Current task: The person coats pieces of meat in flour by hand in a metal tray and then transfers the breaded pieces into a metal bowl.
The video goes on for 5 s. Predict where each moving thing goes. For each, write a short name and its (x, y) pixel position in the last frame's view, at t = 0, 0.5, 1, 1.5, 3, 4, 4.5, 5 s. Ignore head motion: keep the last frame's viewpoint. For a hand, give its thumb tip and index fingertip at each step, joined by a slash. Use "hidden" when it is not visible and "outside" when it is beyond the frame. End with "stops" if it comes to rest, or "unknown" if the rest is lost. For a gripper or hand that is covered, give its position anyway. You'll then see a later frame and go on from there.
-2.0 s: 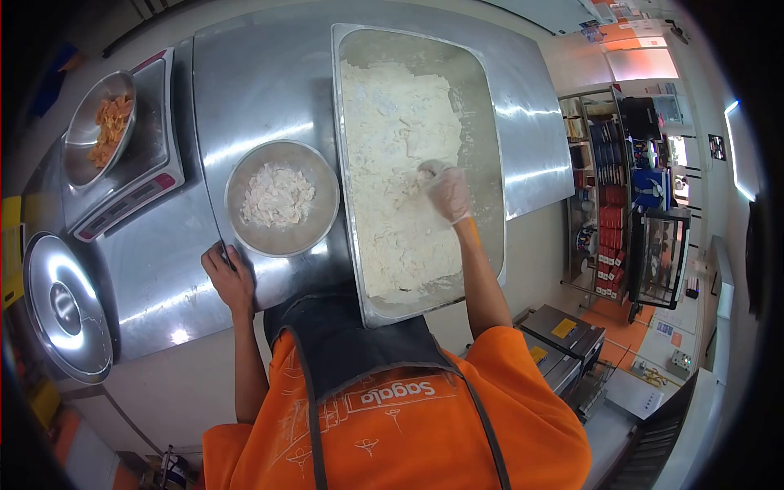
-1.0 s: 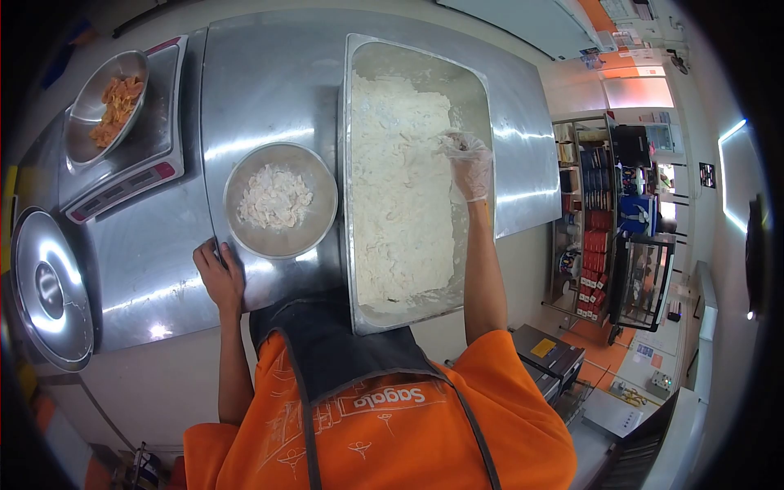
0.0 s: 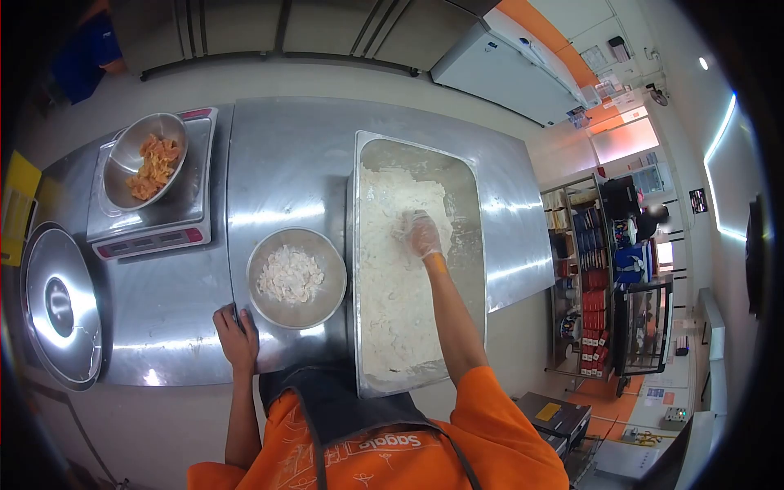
flour-coated meat piece: hidden hidden hidden hidden (413, 255) (442, 259) (335, 267) hidden
flour-coated meat piece: hidden (417, 215) (427, 200) (397, 224) hidden hidden hidden hidden
right hand: (401, 226)/(404, 219) (422, 210)/(418, 205) (415, 201)/(417, 195) (388, 228)/(386, 221) (405, 258)/(407, 255) (433, 266)/(437, 252) (389, 281)/(390, 254) (386, 350)/(384, 325)

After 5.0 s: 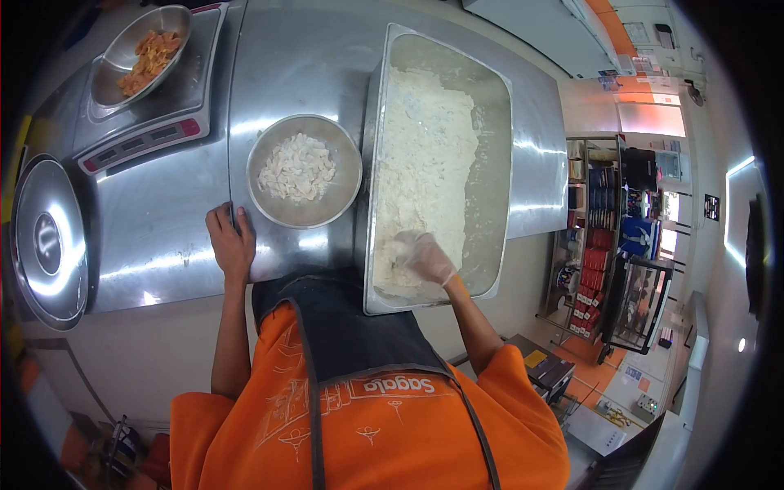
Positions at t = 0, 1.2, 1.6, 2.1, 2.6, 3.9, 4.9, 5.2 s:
right hand: (397, 262)/(396, 234) (437, 195)/(437, 184) (449, 177)/(447, 170) (444, 160)/(447, 155) (418, 187)/(423, 177) (416, 214)/(418, 202) (429, 206)/(436, 206) (462, 190)/(464, 188)

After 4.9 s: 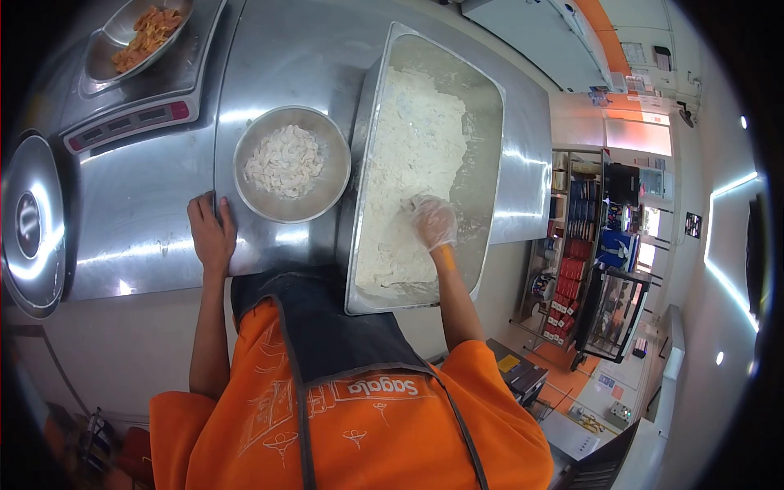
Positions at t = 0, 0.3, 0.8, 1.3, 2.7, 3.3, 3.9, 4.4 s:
flour-coated meat piece: hidden hidden hidden hidden (418, 165) (452, 173) (287, 154) hidden
left hand: (223, 200)/(212, 194) (223, 199)/(211, 193) (223, 199)/(211, 194) (224, 200)/(212, 193) (90, 393)/(140, 423) unknown
right hand: (414, 208)/(421, 208) (449, 194)/(451, 192) (374, 258)/(382, 231) (421, 219)/(425, 206) (415, 169)/(418, 159) (449, 174)/(448, 167) (434, 155)/(432, 136) (401, 252)/(403, 241)

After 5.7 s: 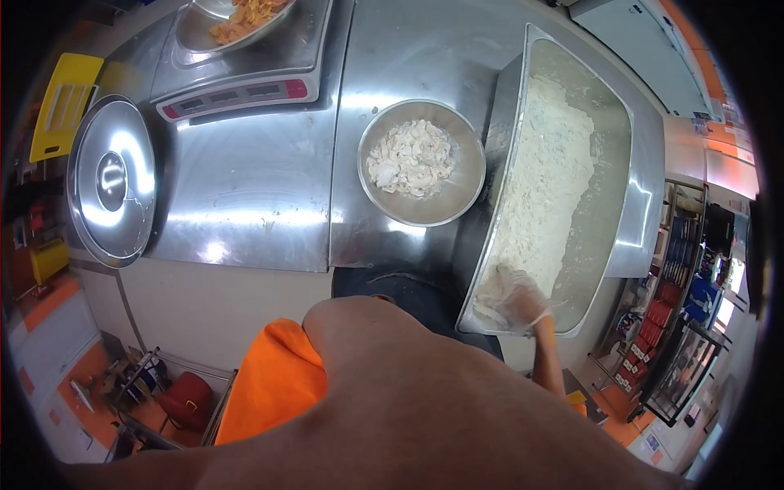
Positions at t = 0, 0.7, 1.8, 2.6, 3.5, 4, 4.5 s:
flour-coated meat piece: hidden hidden hidden hidden hidden (527, 262) (562, 249)
left hand: outside outside (266, 215)/(269, 207) stops
right hand: (489, 293)/(499, 267) (534, 267)/(535, 253) (528, 260)/(532, 252) (562, 266)/(563, 258) (497, 281)/(504, 257) (518, 264)/(524, 248) (560, 255)/(562, 246)

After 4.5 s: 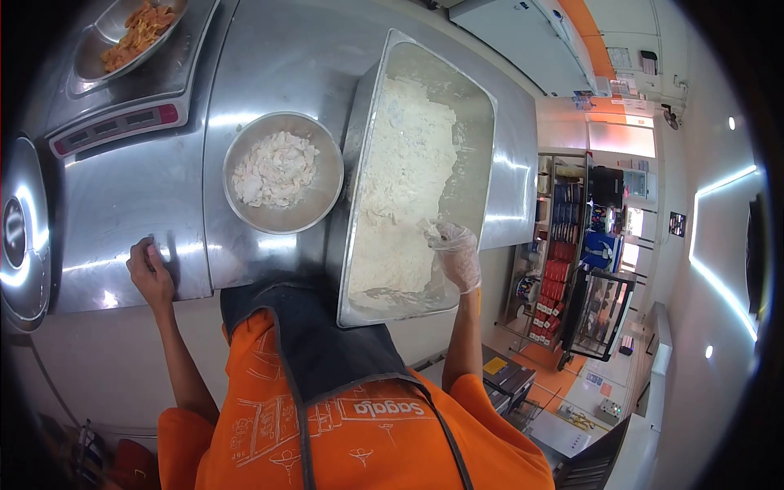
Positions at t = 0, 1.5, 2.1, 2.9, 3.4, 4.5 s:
flour-coated meat piece: (430, 230) (356, 182) hidden hidden hidden hidden
right hand: (429, 236)/(430, 228) (378, 191)/(378, 180) (425, 232)/(425, 223) (399, 216)/(412, 188) (366, 265)/(365, 255) (338, 260)/(355, 218)

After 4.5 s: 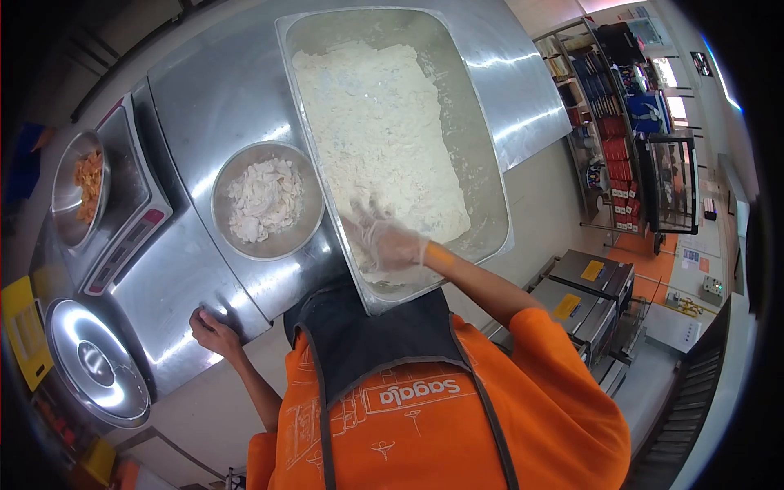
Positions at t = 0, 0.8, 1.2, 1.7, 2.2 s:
right hand: (358, 249)/(349, 205) (377, 185)/(380, 184) (408, 167)/(405, 155) (376, 198)/(388, 157) (383, 250)/(377, 234)

